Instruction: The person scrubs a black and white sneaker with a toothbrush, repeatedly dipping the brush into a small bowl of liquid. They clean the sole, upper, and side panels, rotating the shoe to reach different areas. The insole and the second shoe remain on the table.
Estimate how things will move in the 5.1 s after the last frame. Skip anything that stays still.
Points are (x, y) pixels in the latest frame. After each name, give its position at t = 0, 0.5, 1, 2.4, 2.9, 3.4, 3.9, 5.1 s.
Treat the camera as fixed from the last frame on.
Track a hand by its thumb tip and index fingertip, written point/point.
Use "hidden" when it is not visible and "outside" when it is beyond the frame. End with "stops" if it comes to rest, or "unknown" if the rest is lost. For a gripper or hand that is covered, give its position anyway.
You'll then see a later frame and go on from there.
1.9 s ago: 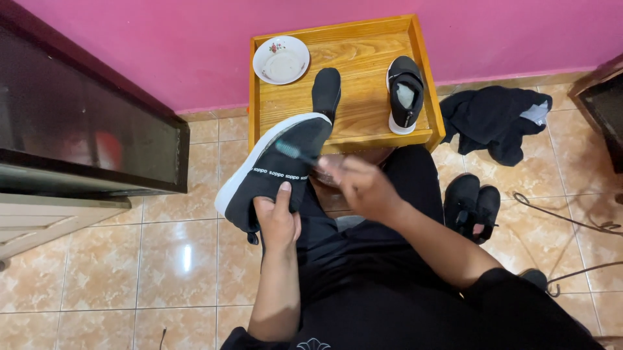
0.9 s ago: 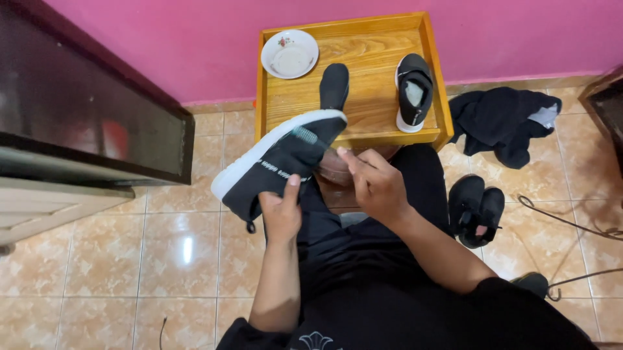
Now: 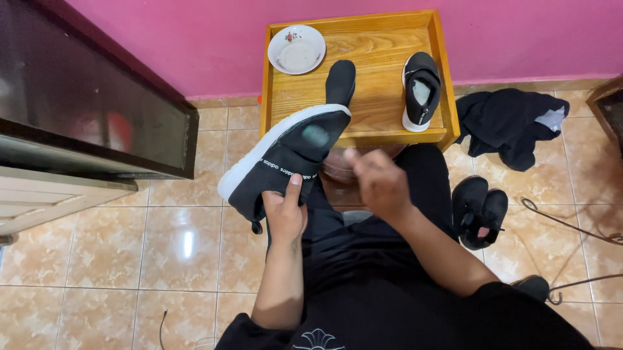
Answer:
toothbrush with teal bristles: (340, 150) (330, 167) (339, 159) (324, 158) (324, 162) (334, 151) (346, 139) (327, 158)
left hand: (298, 175)/(281, 153) (291, 172)/(274, 150) (292, 172)/(274, 146) (280, 167)/(267, 145) stops
right hand: (358, 166)/(351, 174) (349, 175)/(337, 170) (360, 163)/(364, 186) (344, 168)/(331, 159) (340, 172)/(329, 162) (356, 156)/(353, 161) (369, 153)/(351, 136) (348, 168)/(333, 158)

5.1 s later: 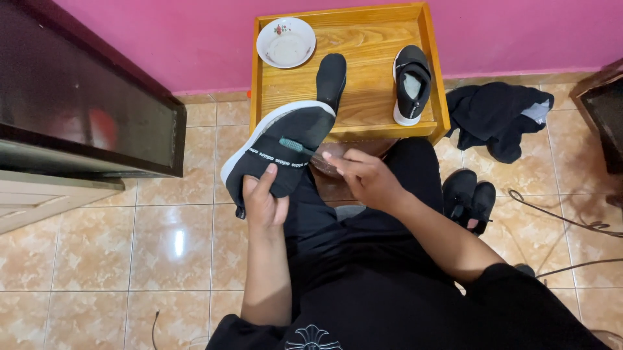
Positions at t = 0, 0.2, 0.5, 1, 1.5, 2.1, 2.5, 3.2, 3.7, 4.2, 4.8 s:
black sneaker with white sole: (277, 153) (279, 153) (275, 155) (281, 157) (288, 165) (294, 181) (291, 186) (289, 179) (286, 174) (282, 173) (277, 166)
toothbrush with teal bristles: (318, 156) (319, 153) (330, 141) (336, 145) (342, 155) (355, 162) (361, 154) (341, 174) (346, 169) (356, 148) (430, 109)
left hand: (272, 161)/(262, 142) (278, 162)/(269, 144) (287, 165)/(280, 158) (282, 168)/(271, 153) (287, 175)/(278, 161) (287, 189)/(278, 184) (281, 196)/(272, 194) (288, 192)/(278, 172) (287, 186)/(277, 169) (286, 182)/(275, 170) (274, 182)/(263, 170)
right hand: (340, 165)/(325, 155) (337, 165)/(323, 158) (349, 159)/(346, 174) (356, 162)/(340, 156) (355, 172)/(358, 183) (375, 190)/(371, 195) (382, 181)/(367, 164) (361, 194)/(345, 197) (366, 189)/(362, 201) (377, 173)/(362, 153) (428, 138)/(435, 115)

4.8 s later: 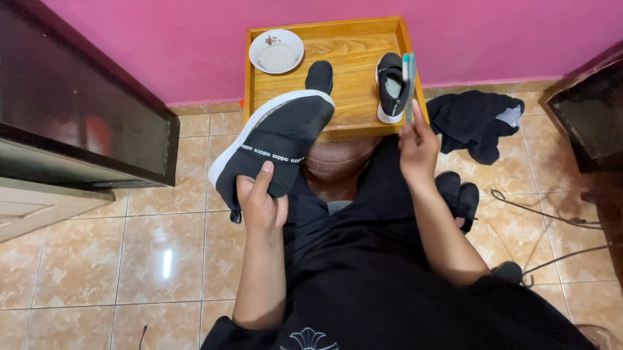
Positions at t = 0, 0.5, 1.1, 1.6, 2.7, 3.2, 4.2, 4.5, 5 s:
black sneaker with white sole: (271, 146) (253, 124) (234, 127) (231, 133) (252, 141) (258, 151) (287, 126) (310, 131) (304, 146)
toothbrush with teal bristles: (409, 99) (368, 136) (301, 63) (291, 55) (298, 63) (299, 62) (322, 102) (345, 105) (342, 111)
left hand: (267, 161)/(258, 150) (242, 134)/(240, 132) (226, 134)/(222, 132) (227, 134)/(226, 142) (251, 143)/(250, 148) (265, 155)/(260, 145) (299, 128)/(294, 117) (318, 124)/(312, 108) (307, 160)/(304, 116)
right hand: (408, 126)/(413, 104) (370, 157)/(373, 138) (307, 67)/(299, 60) (302, 64)/(293, 50) (309, 74)/(299, 60) (310, 75)/(302, 61) (297, 154)/(310, 120) (320, 149)/(339, 131) (313, 151)/(331, 138)

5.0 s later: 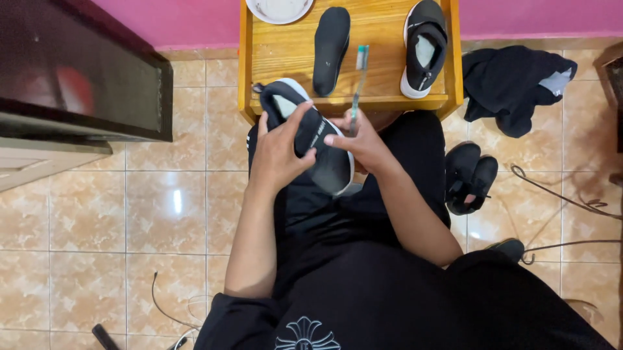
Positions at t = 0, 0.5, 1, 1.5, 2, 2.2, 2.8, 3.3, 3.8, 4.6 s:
black sneaker with white sole: (309, 134) (254, 141) (262, 141) (266, 143) (256, 146) (257, 144) (257, 145) (262, 143) (273, 141) (276, 145)
toothbrush with teal bristles: (357, 90) (319, 155) (308, 158) (328, 130) (310, 144) (321, 135) (307, 144) (321, 127) (324, 127) (333, 132)
left hand: (311, 152)/(309, 101) (249, 137)/(242, 130) (270, 144)/(239, 161) (273, 148)/(243, 169) (268, 148)/(240, 172) (269, 148)/(241, 172) (271, 148)/(243, 172) (271, 148)/(246, 172) (262, 145)/(235, 164) (260, 145)/(235, 163)
right hand: (319, 140)/(342, 123) (330, 173)/(324, 155) (327, 174)/(309, 154) (344, 155)/(328, 131) (327, 158)/(312, 136) (336, 159)/(319, 139) (321, 160)/(304, 136) (334, 153)/(325, 147) (343, 152)/(323, 134) (358, 151)/(336, 135)

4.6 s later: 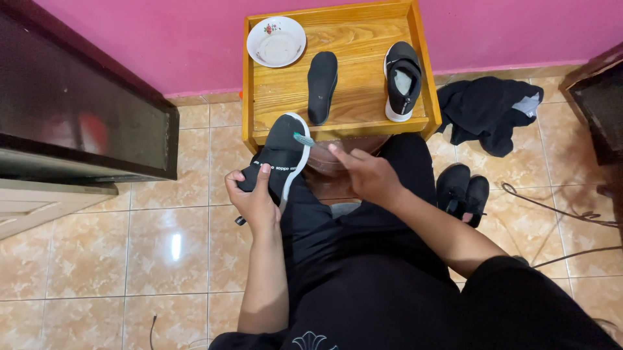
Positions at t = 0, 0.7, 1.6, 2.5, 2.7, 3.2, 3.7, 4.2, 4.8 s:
toothbrush with teal bristles: (328, 149) (316, 165) (321, 165) (333, 154) (336, 152) (333, 168) (346, 143) (334, 162) (330, 149)
left hand: (264, 163)/(241, 180) (270, 165)/(248, 183) (277, 167)/(257, 186) (269, 165)/(246, 182) (269, 165)/(245, 179) (272, 165)/(247, 172) (272, 166)/(247, 175) (279, 164)/(257, 180) (300, 179)/(293, 205)
right hand: (352, 165)/(331, 151) (341, 179)/(315, 166) (328, 174)/(329, 180) (353, 168)/(333, 155) (358, 162)/(338, 149) (353, 173)/(334, 168) (367, 157)/(347, 146) (354, 180)/(336, 173) (338, 169)/(324, 152)

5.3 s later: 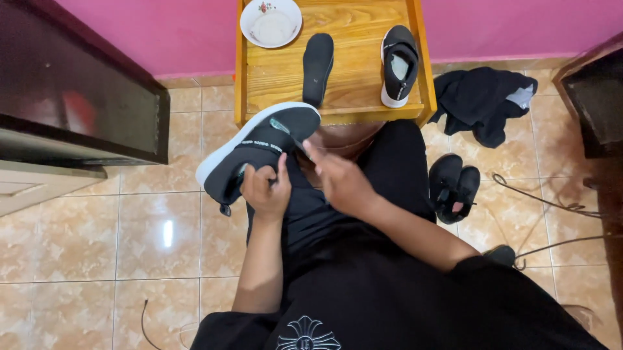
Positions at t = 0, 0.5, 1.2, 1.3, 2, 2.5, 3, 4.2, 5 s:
black sneaker with white sole: (256, 152) (257, 156) (264, 150) (261, 150) (276, 146) (280, 143) (268, 147) (286, 154) (307, 166)
toothbrush with teal bristles: (302, 145) (305, 149) (330, 133) (321, 141) (320, 151) (335, 131) (338, 148) (339, 170) (360, 173)
left hand: (283, 155)/(273, 180) (288, 163)/(288, 184) (281, 155)/(269, 184) (280, 154)/(268, 184) (266, 149)/(243, 167) (261, 147)/(241, 163) (263, 157)/(244, 172) (277, 158)/(257, 170) (298, 156)/(286, 156)
right hand: (313, 163)/(297, 141) (316, 167)/(294, 148) (344, 156)/(332, 130) (336, 165)/(320, 145) (338, 165)/(316, 148) (349, 151)/(342, 152) (356, 164)/(343, 143) (355, 179)/(355, 188) (370, 172)/(357, 171)

